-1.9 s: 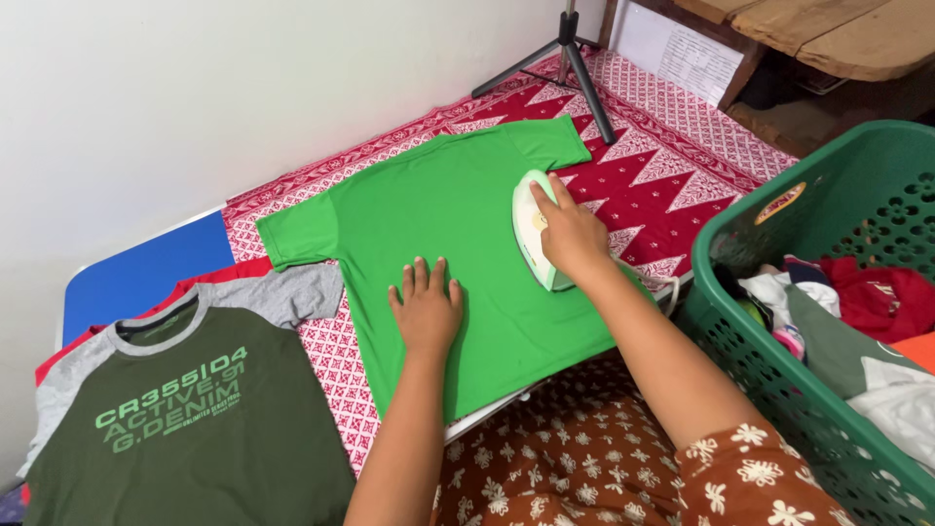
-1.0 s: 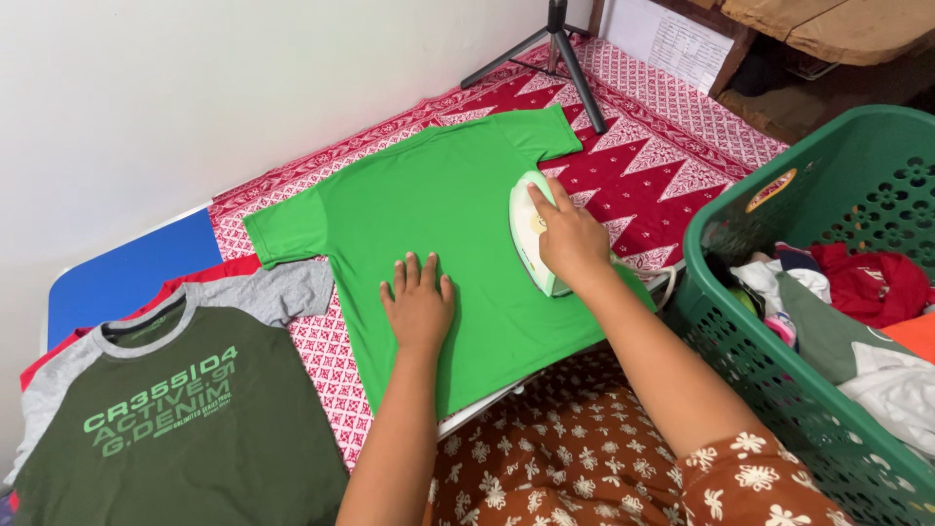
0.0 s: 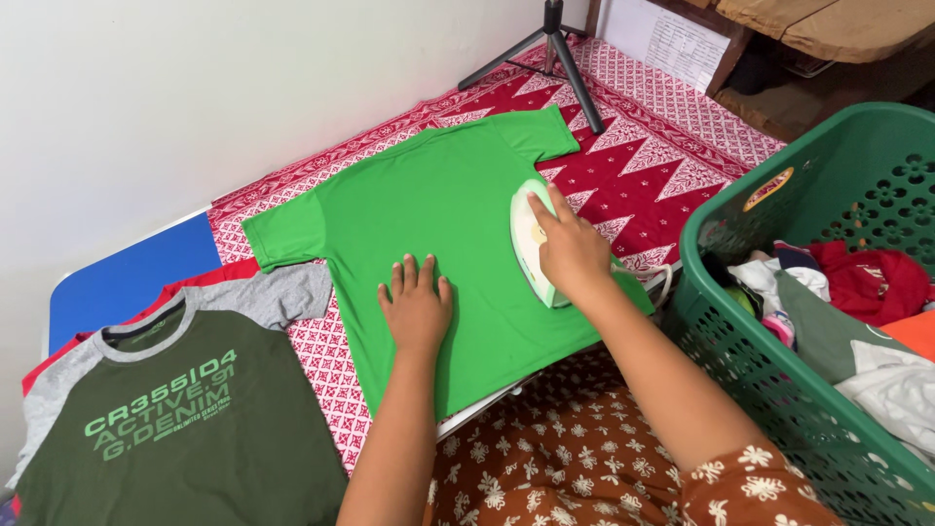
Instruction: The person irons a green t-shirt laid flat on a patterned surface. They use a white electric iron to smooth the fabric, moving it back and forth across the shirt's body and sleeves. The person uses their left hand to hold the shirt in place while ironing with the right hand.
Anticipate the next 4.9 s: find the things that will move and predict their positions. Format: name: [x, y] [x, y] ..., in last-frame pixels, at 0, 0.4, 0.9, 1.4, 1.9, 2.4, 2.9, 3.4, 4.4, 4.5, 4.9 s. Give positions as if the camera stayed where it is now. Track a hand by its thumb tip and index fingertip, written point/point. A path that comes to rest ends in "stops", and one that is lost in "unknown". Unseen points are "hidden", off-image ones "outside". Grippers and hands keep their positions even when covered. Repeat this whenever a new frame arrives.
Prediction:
white and mint electric iron: [541, 244] [548, 260] [537, 227] [530, 214] [539, 255] [532, 242] [524, 225] [534, 257] [529, 218] [528, 216] [538, 234]
right hand: [557, 246]/[532, 197] [565, 263]/[539, 211] [555, 227]/[528, 182] [545, 213]/[519, 168] [558, 256]/[529, 208] [551, 242]/[522, 196] [541, 224]/[513, 179] [554, 259]/[524, 210] [550, 216]/[519, 173] [549, 215]/[519, 171] [558, 233]/[528, 188]

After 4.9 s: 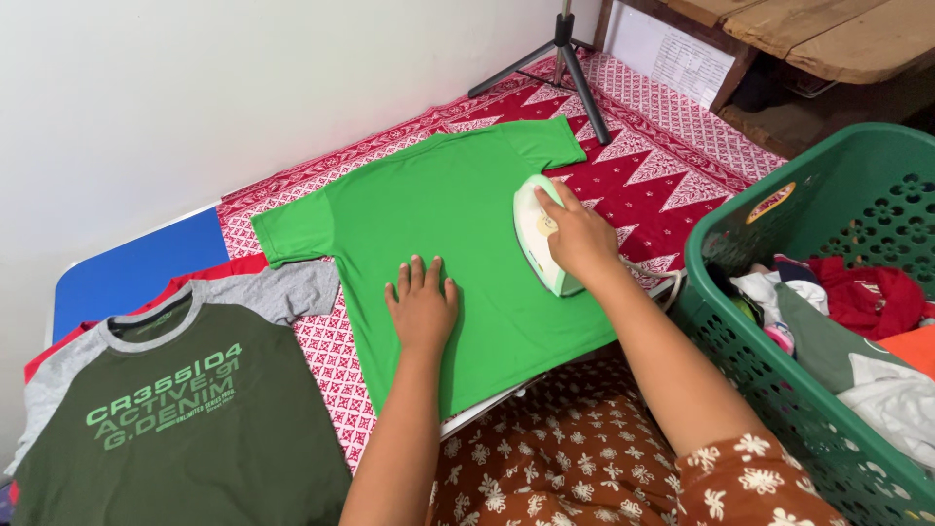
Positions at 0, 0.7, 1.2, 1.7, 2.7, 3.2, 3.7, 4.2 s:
white and mint electric iron: [545, 235] [556, 255] [536, 214] [541, 238] [525, 223] [515, 214] [520, 273] [508, 247]
right hand: [564, 235]/[536, 190] [577, 256]/[548, 209] [555, 214]/[527, 171] [560, 239]/[532, 193] [542, 221]/[517, 178] [529, 215]/[505, 167] [538, 279]/[511, 227] [524, 250]/[496, 202]

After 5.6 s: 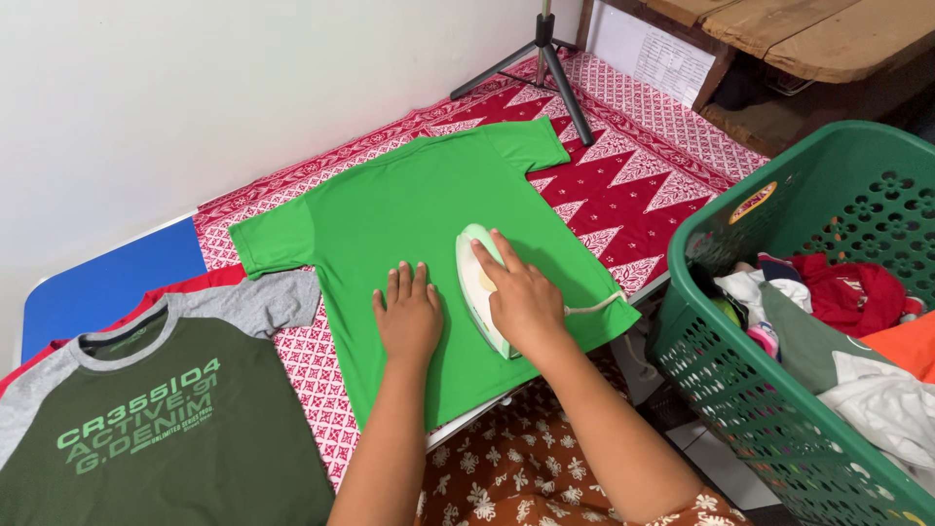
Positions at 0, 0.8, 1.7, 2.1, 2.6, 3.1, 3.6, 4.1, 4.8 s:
white and mint electric iron: [488, 289] [493, 292] [492, 300] [490, 299] [490, 299] [515, 279] [537, 251] [488, 290] [535, 276]
right hand: [505, 294]/[475, 244] [506, 296]/[481, 247] [509, 303]/[479, 254] [509, 303]/[478, 254] [509, 303]/[478, 253] [532, 280]/[505, 234] [553, 251]/[529, 205] [508, 292]/[478, 244] [550, 277]/[527, 229]

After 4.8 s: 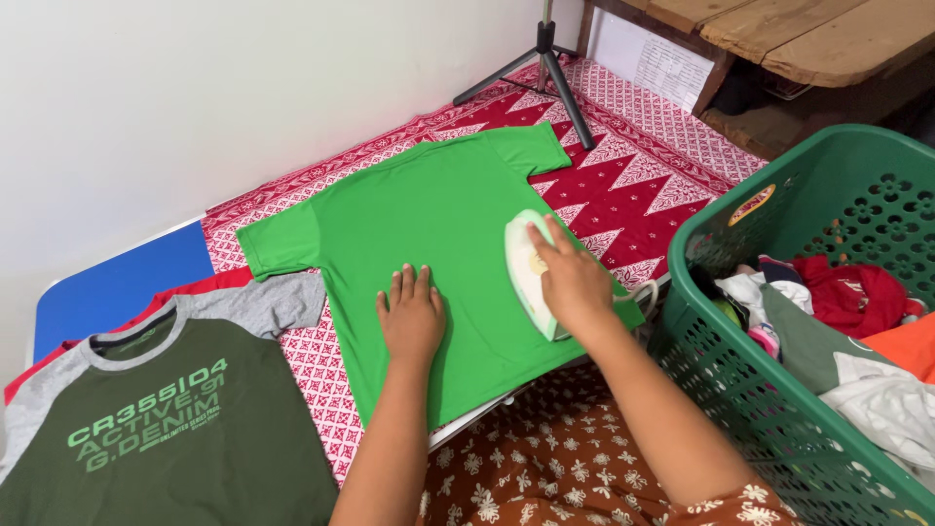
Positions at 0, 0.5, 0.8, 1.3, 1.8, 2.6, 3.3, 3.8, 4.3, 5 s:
white and mint electric iron: [538, 273] [518, 280] [478, 272] [502, 206] [515, 262] [510, 209] [501, 265] [487, 253] [467, 191] [480, 192]
left hand: [432, 291]/[422, 268] [430, 292]/[420, 269] [430, 293]/[420, 269] [430, 290]/[420, 266] [430, 293]/[419, 270] [431, 292]/[421, 268] [430, 288]/[415, 262] [425, 278]/[416, 259] [423, 274]/[411, 250] [423, 274]/[411, 249]
right hand: [553, 274]/[530, 227] [537, 277]/[510, 233] [499, 269]/[469, 227] [514, 205]/[491, 163] [532, 262]/[506, 215] [524, 207]/[500, 167] [522, 266]/[491, 220] [506, 254]/[476, 209] [481, 189]/[454, 149] [495, 191]/[472, 150]

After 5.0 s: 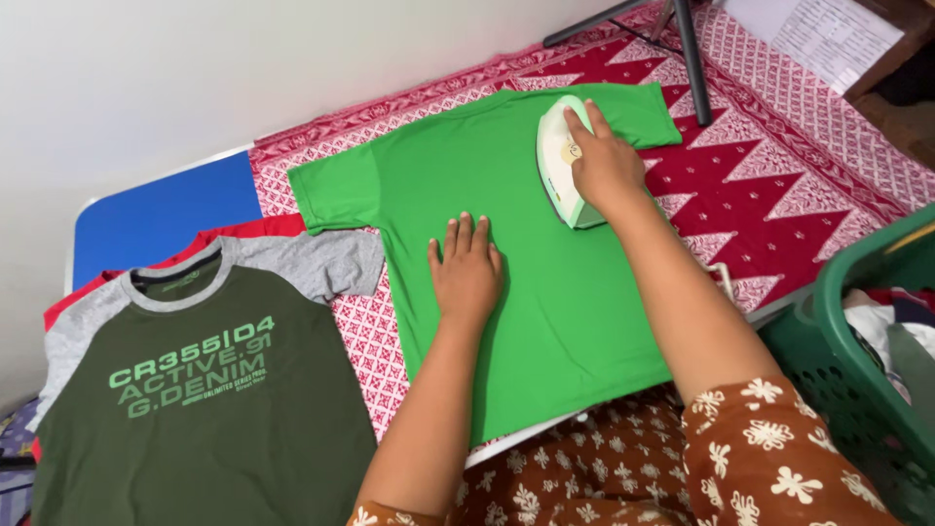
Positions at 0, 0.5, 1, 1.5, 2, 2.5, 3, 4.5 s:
white and mint electric iron: [568, 162] [612, 227] [579, 154] [582, 168] [611, 261] [592, 193] [594, 198] [563, 185]
right hand: [586, 163]/[568, 111] [634, 232]/[613, 173] [596, 155]/[577, 104] [599, 174]/[581, 119] [632, 265]/[610, 206] [612, 194]/[591, 142] [612, 200]/[592, 146] [578, 186]/[559, 133]

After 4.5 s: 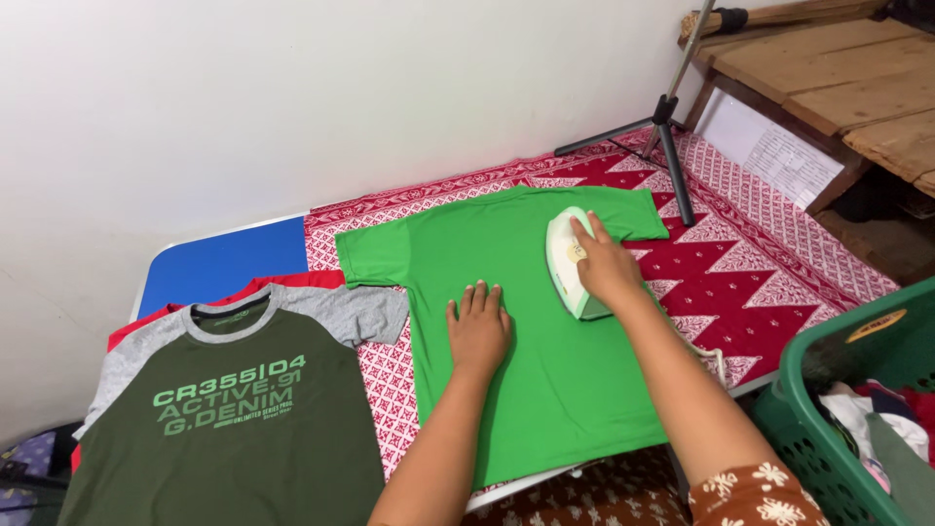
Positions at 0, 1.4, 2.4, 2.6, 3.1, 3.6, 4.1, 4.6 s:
white and mint electric iron: [576, 263] [499, 332] [473, 340] [469, 306] [468, 347] [466, 344] [470, 357] [480, 374]
left hand: [500, 311]/[493, 287] [426, 338]/[414, 315] [422, 343]/[413, 320] [423, 343]/[414, 321] [422, 342]/[415, 321] [418, 342]/[413, 321] [424, 345]/[415, 327] [437, 345]/[419, 320]
right hand: [589, 265]/[574, 220] [517, 327]/[489, 284] [484, 339]/[459, 292] [480, 305]/[455, 261] [481, 346]/[455, 299] [476, 345]/[454, 293] [477, 361]/[457, 309] [492, 377]/[471, 322]

